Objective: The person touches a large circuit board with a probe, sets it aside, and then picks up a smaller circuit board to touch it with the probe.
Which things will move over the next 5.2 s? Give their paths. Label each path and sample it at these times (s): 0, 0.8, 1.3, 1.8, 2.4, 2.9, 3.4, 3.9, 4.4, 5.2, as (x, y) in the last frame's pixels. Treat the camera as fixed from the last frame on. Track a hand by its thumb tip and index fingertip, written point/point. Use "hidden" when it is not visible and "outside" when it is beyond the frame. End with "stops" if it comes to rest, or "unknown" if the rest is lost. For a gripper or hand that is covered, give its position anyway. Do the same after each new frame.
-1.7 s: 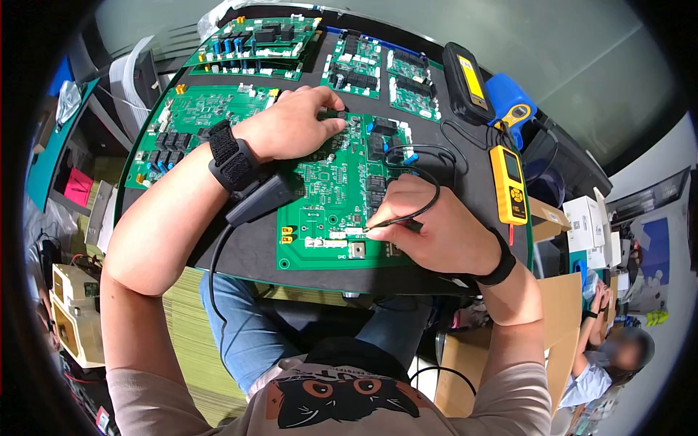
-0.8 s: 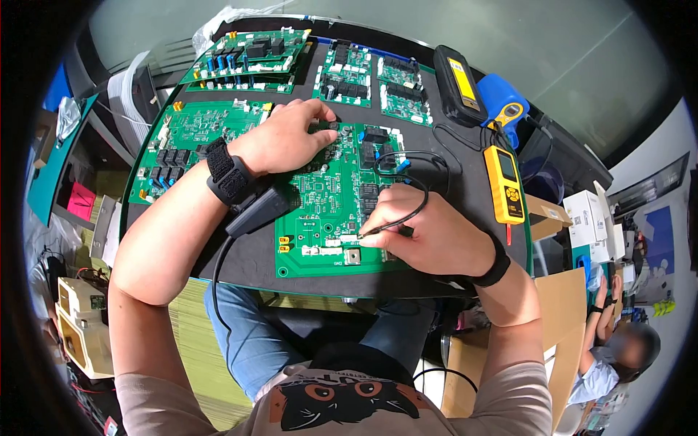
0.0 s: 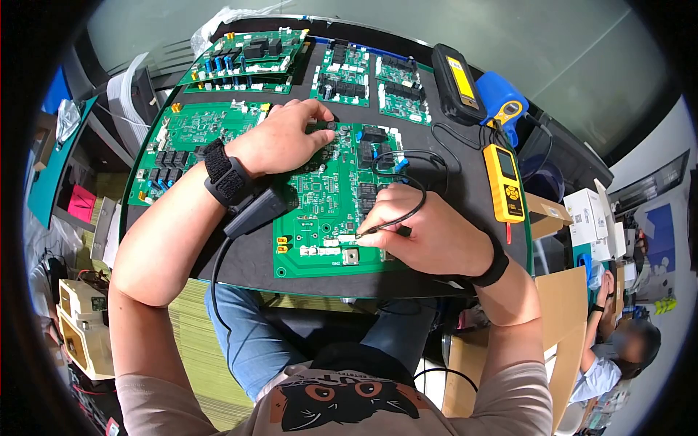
test probe with black cable: (377, 228) (378, 227) (378, 227) (378, 226) (378, 225) (377, 224) (415, 197) (416, 185) (434, 192) (425, 213)
right hand: (370, 241)/(367, 236) (373, 238)/(370, 235) (371, 239)/(367, 235) (369, 239)/(366, 237) (370, 240)/(365, 237) (371, 240)/(367, 237) (403, 208)/(408, 202) (401, 201)/(406, 197) (416, 205)/(419, 202) (412, 228)/(426, 225)

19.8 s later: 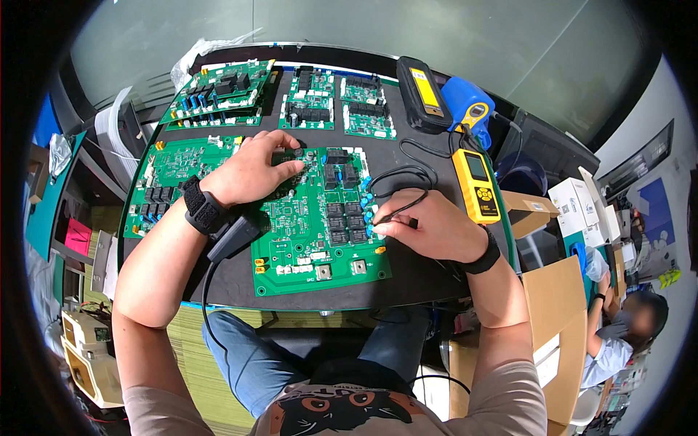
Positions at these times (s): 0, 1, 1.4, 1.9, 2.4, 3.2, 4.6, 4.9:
large green circuit board: (316, 218) (316, 218) (316, 218) (316, 218) (316, 218) (316, 218) (327, 198) (342, 193)
test probe with black cable: (389, 218) (390, 220) (390, 220) (390, 219) (391, 220) (391, 219) (409, 173) (410, 173)
left hand: (293, 166)/(290, 148) (293, 166)/(290, 149) (293, 166)/(290, 149) (295, 167)/(291, 147) (294, 167)/(290, 147) (294, 164)/(291, 147) (282, 133)/(287, 132) (296, 141)/(308, 132)
right hand: (379, 231)/(381, 223) (381, 235)/(380, 225) (381, 235)/(381, 227) (381, 234)/(381, 227) (382, 233)/(381, 227) (382, 233)/(382, 227) (399, 178)/(387, 179) (405, 175)/(390, 171)

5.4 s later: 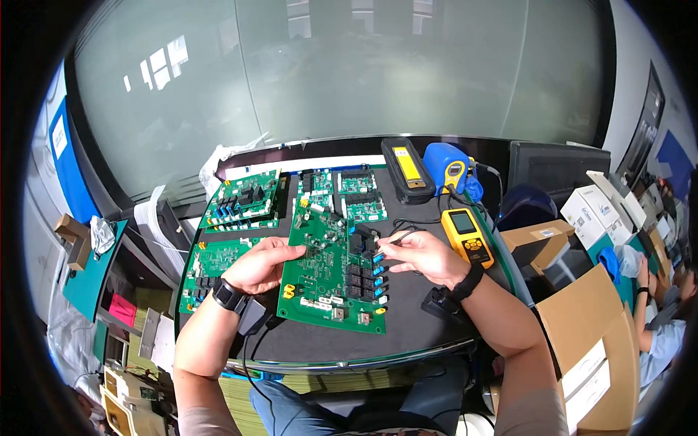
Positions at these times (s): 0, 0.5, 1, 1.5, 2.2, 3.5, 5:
large green circuit board: (334, 267) (336, 267) (331, 282) (198, 271) (212, 269) (217, 272) (217, 272)
test probe with black cable: (392, 242) (390, 240) (392, 229) (398, 221) stops
left hand: (299, 244)/(311, 250) (299, 242)/(311, 252) (289, 265)/(297, 275) (167, 294)/(173, 283) (196, 288)/(198, 278) (187, 305)/(198, 295) (329, 215)/(317, 197)
right hand: (385, 245)/(377, 247) (385, 246)/(377, 247) (388, 229)/(378, 228) (388, 225)/(385, 226) stops

